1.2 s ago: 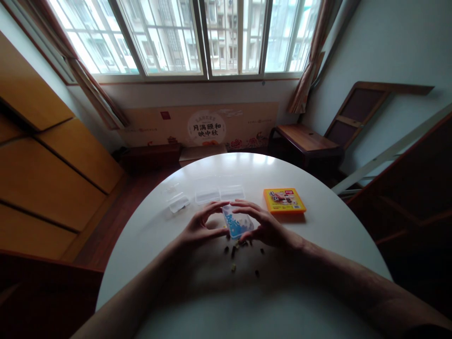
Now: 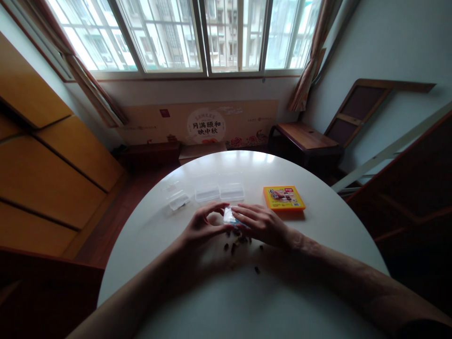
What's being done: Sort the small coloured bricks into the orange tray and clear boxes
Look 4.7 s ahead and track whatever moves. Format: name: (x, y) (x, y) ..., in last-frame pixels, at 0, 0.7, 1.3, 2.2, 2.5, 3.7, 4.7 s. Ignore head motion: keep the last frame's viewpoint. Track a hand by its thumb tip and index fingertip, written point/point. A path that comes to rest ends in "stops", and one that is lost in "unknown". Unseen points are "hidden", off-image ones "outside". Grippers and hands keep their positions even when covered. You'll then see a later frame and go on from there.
clear plastic hinged box: (235, 218) (239, 218) (237, 218) (234, 220) (235, 234) (286, 201) (259, 189)
left hand: (231, 227)/(229, 206) (231, 229)/(229, 203) (229, 232)/(227, 200) (224, 226)/(226, 207) (221, 228)/(228, 219) (222, 217)/(216, 195) (225, 222)/(226, 206)
right hand: (239, 227)/(228, 217) (246, 214)/(236, 208) (247, 208)/(243, 204) (247, 213)/(243, 212) (250, 226)/(246, 224) (280, 205)/(274, 199) (268, 182)/(267, 183)

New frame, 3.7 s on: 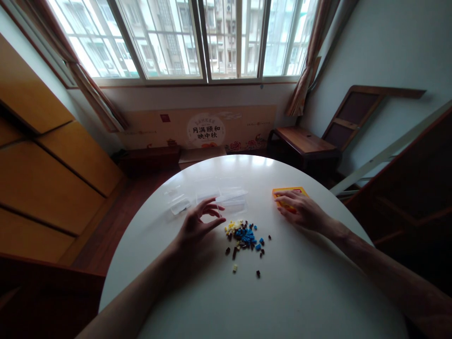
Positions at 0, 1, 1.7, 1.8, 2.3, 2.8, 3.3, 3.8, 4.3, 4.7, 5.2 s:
clear plastic hinged box: (287, 204) (263, 194) stops
orange hinged case with yellow label: (289, 196) (289, 196) (292, 199) (293, 199) (285, 209) (234, 218) (237, 217) (235, 217) (240, 212) (246, 229) (253, 249)
left hand: (224, 220)/(218, 199) (227, 225)/(228, 210) (227, 227)/(229, 213) (228, 227)/(229, 212) (230, 228)/(231, 212) (228, 237)/(223, 202) (228, 239)/(224, 203) (224, 239)/(221, 199) (225, 234)/(219, 200) (221, 227)/(227, 207) (218, 231)/(233, 223)
right hand: (280, 208)/(274, 202) (269, 186)/(268, 186) (282, 204)/(277, 182) (292, 214)/(283, 185) (290, 225)/(279, 198) (238, 238)/(227, 205) (240, 230)/(229, 209) (252, 204)/(248, 206) (254, 200)/(251, 202) (261, 212)/(254, 208) (273, 231)/(262, 226)

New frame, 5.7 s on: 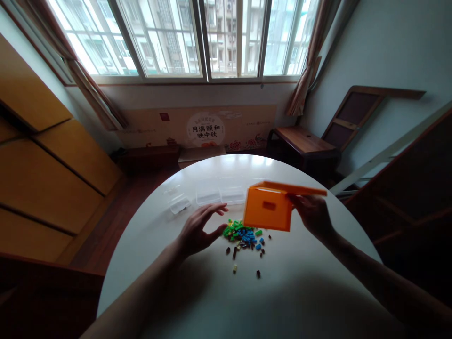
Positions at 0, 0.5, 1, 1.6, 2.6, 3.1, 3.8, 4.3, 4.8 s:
orange hinged case with yellow label: (273, 204) (301, 196) (295, 192) (295, 195) (281, 189) stops
pile of small coloured bricks: (243, 236) (243, 236) (243, 236) (243, 236) (243, 236) (244, 235) (211, 246) (158, 262) (166, 258)
left hand: (225, 224)/(227, 207) (228, 227)/(232, 216) (228, 229)/(232, 216) (231, 275)/(242, 214) (202, 207)/(200, 203) (238, 270)/(240, 211) (193, 253)/(198, 224) (137, 253)/(149, 236) (154, 283)/(156, 236)
right hand: (289, 197)/(285, 195) (311, 188)/(306, 194) (303, 185)/(306, 191) (318, 189)/(317, 185) (284, 210)/(276, 201) (258, 277)/(254, 218) (202, 263)/(201, 229) (151, 272)/(147, 258) (170, 283)/(175, 236)

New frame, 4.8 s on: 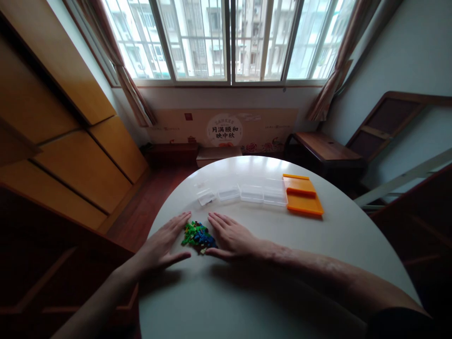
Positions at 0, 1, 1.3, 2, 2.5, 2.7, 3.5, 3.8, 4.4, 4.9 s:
pile of small coloured bricks: (198, 236) (200, 232) (200, 232) (200, 232) (200, 232) (200, 232) (209, 236) (230, 230) (268, 228) (265, 225)
left hand: (189, 254)/(191, 216) (260, 249)/(261, 214) (277, 250)/(277, 213) unknown
right hand: (205, 255)/(207, 219) (282, 239)/(278, 210) (283, 242)/(278, 212) (281, 242)/(277, 212) (281, 243)/(277, 213) (283, 242)/(278, 213) (283, 243)/(278, 213) (283, 242)/(277, 215) (284, 240)/(277, 215) (280, 240)/(274, 212)

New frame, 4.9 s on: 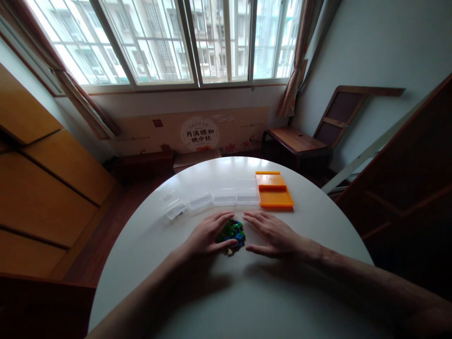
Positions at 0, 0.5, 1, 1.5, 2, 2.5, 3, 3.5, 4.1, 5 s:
small green brick: hidden hidden hidden hidden hidden hidden (243, 227) (247, 214) (266, 201) (264, 200)
left hand: (235, 243)/(237, 216) (230, 241)/(230, 223) (216, 217)/(212, 205) (205, 211)/(201, 206) (185, 213)/(183, 213) (204, 219)/(204, 219) (222, 241)/(221, 239) (221, 236)/(220, 238) (224, 237)/(224, 236) (223, 231)/(221, 234)
right hand: (247, 249)/(240, 218) (244, 237)/(239, 221) (245, 225)/(242, 204) (247, 224)/(244, 204) (248, 222)/(246, 204) (245, 232)/(243, 228) (246, 232)/(244, 231) (251, 215)/(251, 217) (268, 200)/(265, 199) (252, 221)/(248, 221)

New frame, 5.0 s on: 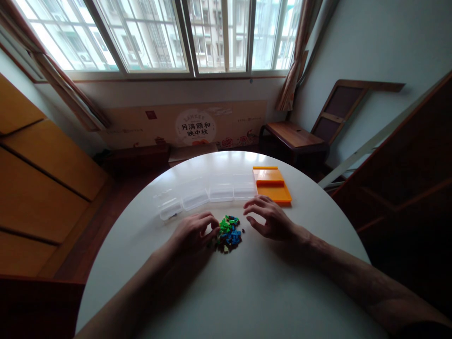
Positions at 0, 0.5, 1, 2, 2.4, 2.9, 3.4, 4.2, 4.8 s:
small green brick: hidden (235, 227) (260, 196) (264, 197) stops
small green brick: hidden hidden hidden hidden hidden hidden (216, 232) (238, 225) (265, 194)
left hand: (218, 228)/(216, 231) (230, 232)/(228, 231) (210, 213)/(209, 209) (203, 242)/(207, 236) (205, 244)/(206, 243) (213, 241)/(211, 239) (218, 233)/(217, 232) (233, 229)/(234, 227) (210, 247)/(210, 244)
right hand: (249, 218)/(245, 217) (237, 236)/(236, 229) (262, 197)/(263, 201) (243, 232)/(231, 223) (244, 233)/(233, 224) (244, 232)/(234, 224) (244, 231)/(234, 222) (243, 225)/(240, 226) (265, 195)/(266, 193)

